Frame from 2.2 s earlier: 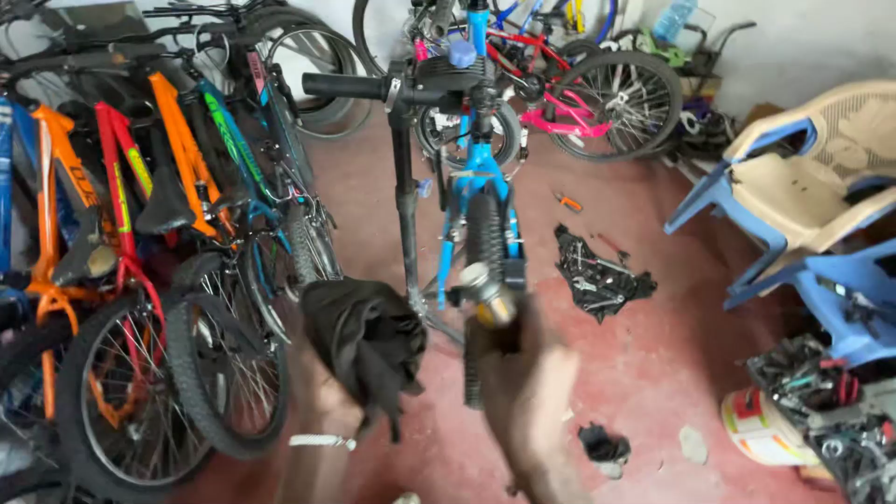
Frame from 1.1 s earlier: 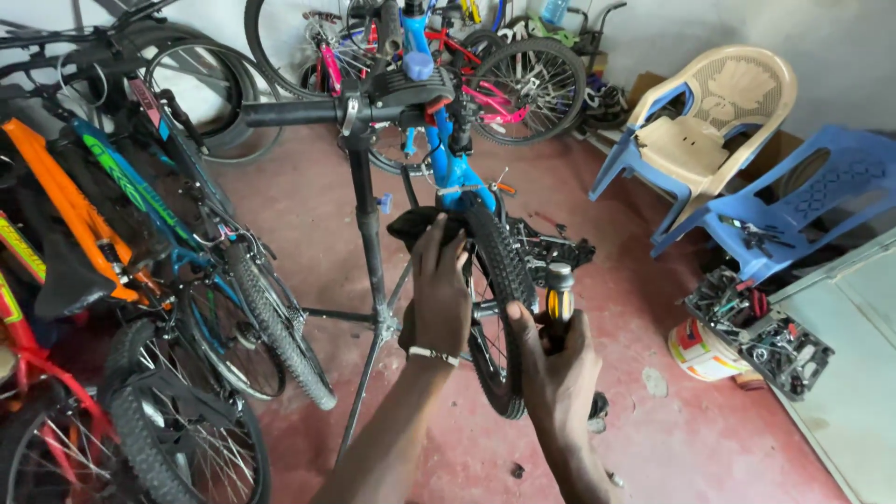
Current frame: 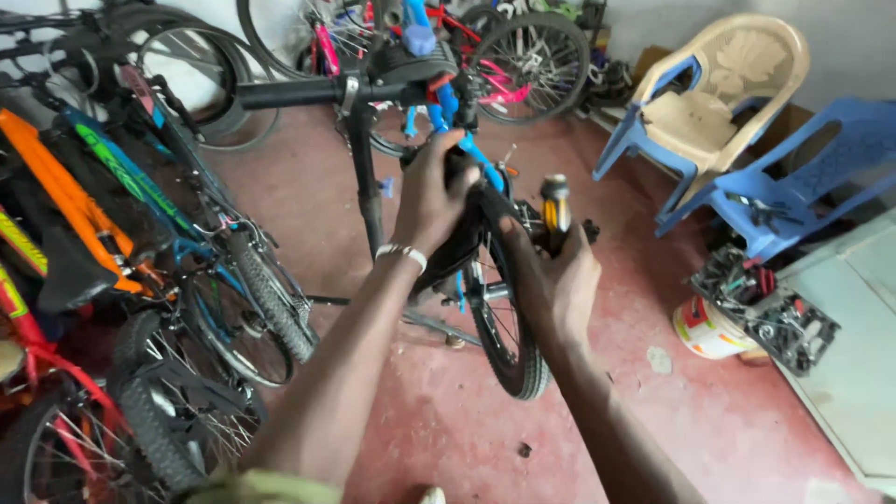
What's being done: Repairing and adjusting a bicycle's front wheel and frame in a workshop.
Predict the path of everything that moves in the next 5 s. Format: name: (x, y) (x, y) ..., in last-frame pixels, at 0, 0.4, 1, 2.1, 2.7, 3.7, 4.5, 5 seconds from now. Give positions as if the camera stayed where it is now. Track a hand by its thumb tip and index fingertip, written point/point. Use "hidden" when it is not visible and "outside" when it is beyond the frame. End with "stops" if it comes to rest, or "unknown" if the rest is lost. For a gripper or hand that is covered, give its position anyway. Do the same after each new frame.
black cloth rag: (451, 249) (456, 253) (449, 232) (457, 300) (444, 277) (431, 250) (425, 301) (406, 338)
yellow and black handled screwdriver: (556, 213) (553, 206) (549, 206) (541, 194) (549, 206) (553, 203) (556, 209) (562, 230)
left hand: (475, 168)/(462, 132) (468, 187)/(460, 174) (458, 279)/(453, 244) (453, 262)/(444, 251) (432, 237)/(447, 219) (439, 191)/(436, 197) (392, 308)/(396, 247) (365, 323)/(375, 307)
right hand: (504, 222)/(540, 239) (503, 217)/(540, 240) (500, 214)/(538, 245) (497, 203)/(531, 235) (504, 217)/(541, 241) (507, 209)/(539, 239) (507, 218)/(538, 250) (519, 234)/(549, 269)

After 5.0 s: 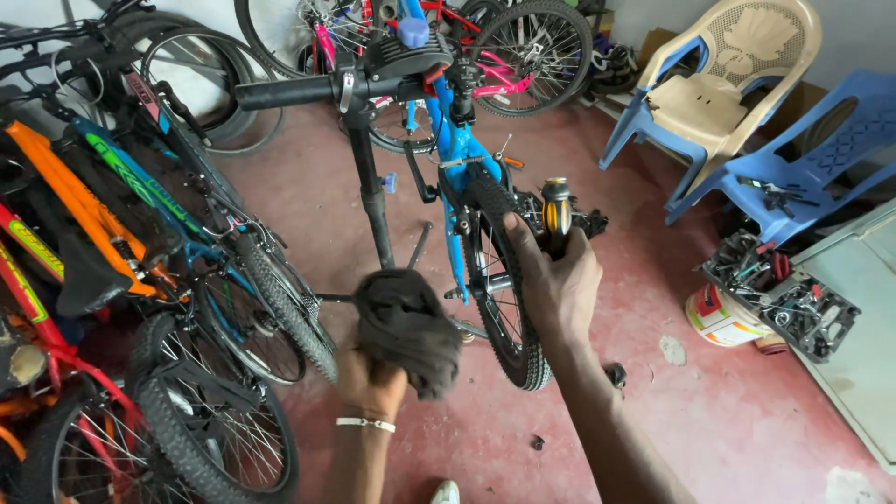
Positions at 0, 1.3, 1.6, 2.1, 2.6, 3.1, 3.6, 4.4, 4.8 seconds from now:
black cloth rag: (409, 329) (480, 324) (474, 351) (482, 317) (462, 370) (461, 333) (450, 307) (472, 415) (477, 370)
yellow and black handled screwdriver: (557, 214) (547, 202) (535, 196) (574, 330) (536, 262) (540, 394) (541, 396) (537, 392) (436, 361)
left hand: (368, 315)/(378, 298) (480, 298)/(481, 276) (472, 298)/(475, 276) (467, 293)/(475, 276) (472, 293)/(479, 282) (450, 268)/(461, 280) (469, 354)/(476, 358) (465, 368)/(467, 358) (451, 355)/(482, 354)
right hand: (513, 220)/(546, 255) (496, 209)/(538, 241) (490, 207)/(522, 239) (539, 346)/(554, 356) (502, 276)/(547, 300) (519, 388)/(546, 395) (519, 391)/(552, 400) (529, 409)/(545, 392) (469, 420)/(458, 406)

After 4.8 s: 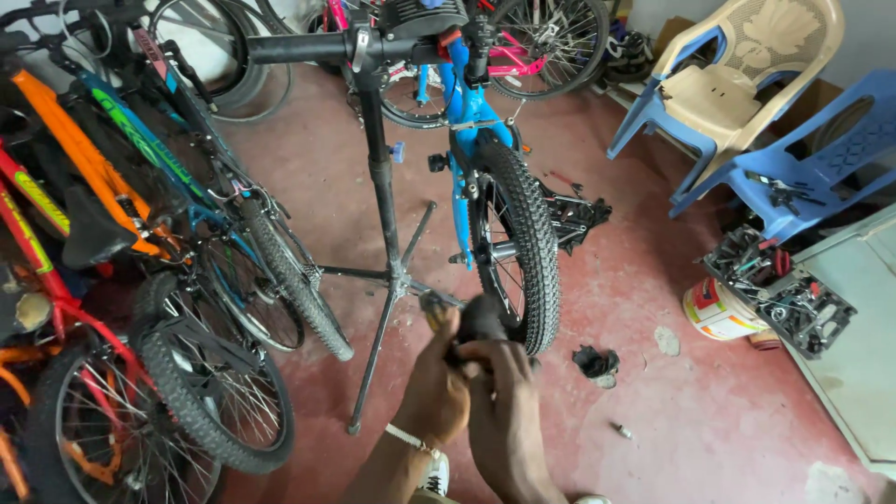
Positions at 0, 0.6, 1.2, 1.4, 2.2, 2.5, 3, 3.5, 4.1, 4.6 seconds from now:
black cloth rag: (480, 325) (432, 356) (435, 367) (435, 373) (625, 353) (562, 370) (552, 218) (554, 252) (541, 245) (517, 263)
yellow and black handled screwdriver: (440, 316) (404, 304) (376, 330) (401, 331) (407, 323) (454, 297) (488, 307) (495, 279) (491, 273) (475, 282)
left hand: (455, 311)/(485, 313) (419, 313)/(443, 308) (403, 336)/(404, 336) (410, 346)/(423, 347) (436, 324)/(438, 338) (492, 304)/(499, 301) (528, 315)/(516, 320) (528, 272)/(513, 298) (526, 268)/(503, 292) (511, 292)/(515, 288)
right hand: (472, 368)/(461, 355) (441, 334)/(428, 331) (459, 276)/(420, 305) (402, 322)/(402, 349) (674, 313)/(672, 304) (550, 254)/(534, 250) (542, 271)/(535, 249) (548, 293)/(545, 295) (531, 285)/(529, 282) (524, 300)/(526, 296)

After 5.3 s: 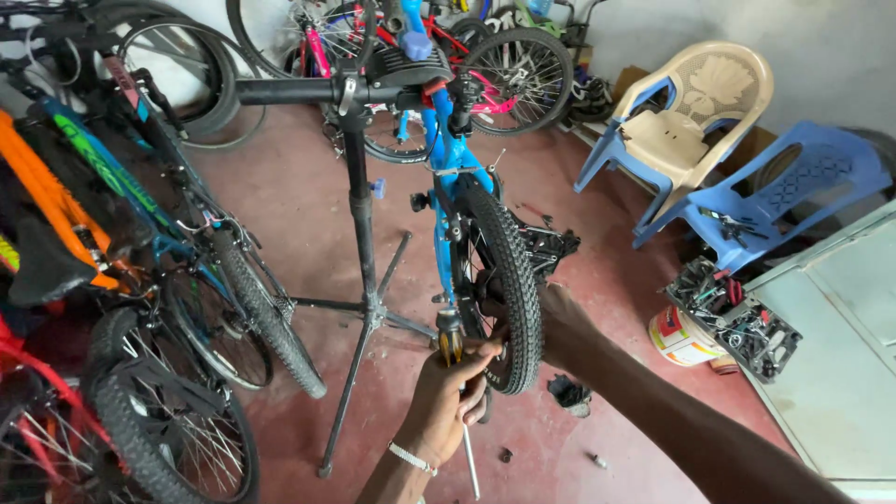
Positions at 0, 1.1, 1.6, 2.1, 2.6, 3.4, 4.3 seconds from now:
black cloth rag: (493, 297) (520, 383) (505, 406) (493, 298) (493, 301) (501, 304) (495, 403)
yellow and black handled screwdriver: (451, 343) (465, 352) (471, 356) (485, 382) (491, 373) (485, 359) (462, 353)
left hand: (493, 350)/(502, 353) (488, 362)/(491, 355) (506, 361)/(509, 329) (519, 382)/(514, 374) (518, 380)/(519, 357) (521, 367)/(514, 345) (497, 362)/(501, 340)
right hand: (503, 329)/(514, 326) (557, 329)/(535, 342) (545, 346)/(523, 317) (533, 309)/(515, 300) (528, 320)/(519, 320) (530, 330)/(519, 306) (528, 333)/(512, 323)

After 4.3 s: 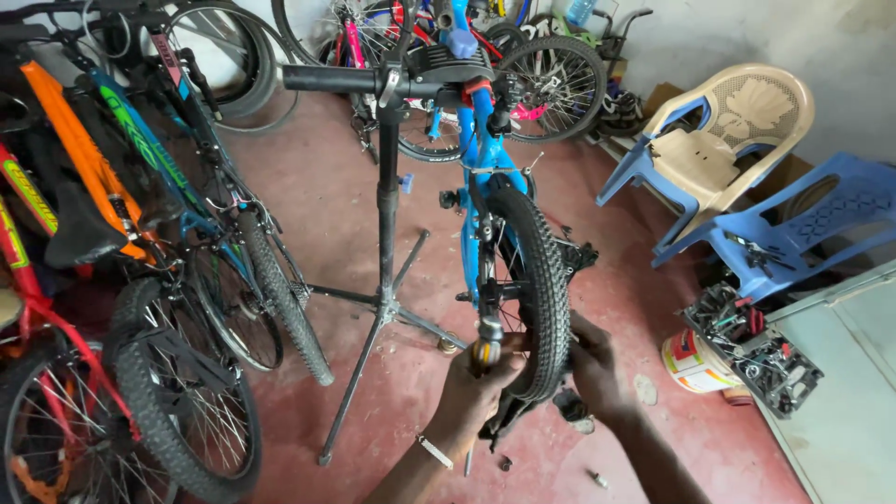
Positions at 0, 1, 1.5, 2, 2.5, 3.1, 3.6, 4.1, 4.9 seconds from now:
black cloth rag: (515, 403) (516, 292) (518, 299) (516, 295) (524, 298) (586, 365) (477, 405) (378, 400) (480, 346)
yellow and black handled screwdriver: (487, 349) (499, 363) (498, 359) (497, 358) (497, 371) (424, 329) (446, 327) (494, 288) (430, 299)
left hand: (523, 361)/(528, 340) (533, 375)/(535, 353) (532, 378)/(536, 358) (530, 377)/(526, 364) (543, 391)/(538, 351) (467, 330)/(466, 325) (487, 331)/(487, 324) (486, 303)/(487, 298) (461, 288)/(459, 307)
right hand: (554, 336)/(540, 325) (562, 308)/(533, 295) (564, 315)/(534, 298) (564, 319)/(532, 300) (568, 324)/(536, 302) (617, 373)/(629, 334) (484, 365)/(483, 327) (547, 318)/(576, 301) (546, 368)/(549, 375)

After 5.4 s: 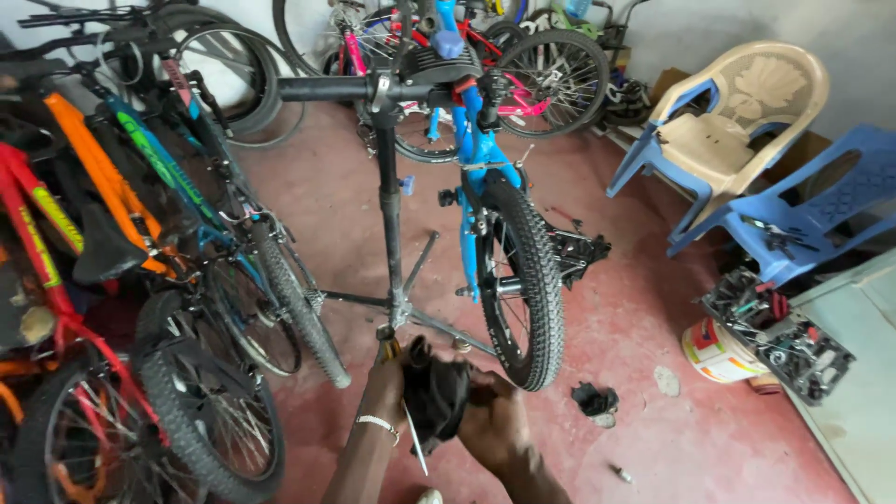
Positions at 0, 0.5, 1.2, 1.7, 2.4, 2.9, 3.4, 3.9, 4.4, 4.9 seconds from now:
black cloth rag: (437, 392) (436, 375) (440, 352) (491, 368) (508, 376) (503, 345) (505, 363) (533, 344) (508, 350) (514, 296)
yellow and black handled screwdriver: (389, 350) (397, 332) (412, 336) (462, 333) (484, 359) (457, 303) (475, 328) (481, 302) (480, 336) (487, 282)
left hand: (418, 337)/(419, 344) (450, 348)/(446, 342) (427, 331)/(442, 337) (478, 335)/(472, 319) (496, 363)/(497, 358) (481, 313)/(474, 307) (502, 344)/(503, 330) (509, 316)/(502, 296) (496, 359)/(494, 324) (520, 282)/(509, 285)
right hand: (462, 376)/(448, 366) (435, 384)/(450, 356) (440, 386)/(447, 347) (548, 341)/(559, 318) (531, 302)/(544, 319) (522, 364)/(532, 338) (593, 322)/(574, 334) (544, 439)/(547, 409) (560, 320)/(561, 303) (557, 361)/(558, 353)

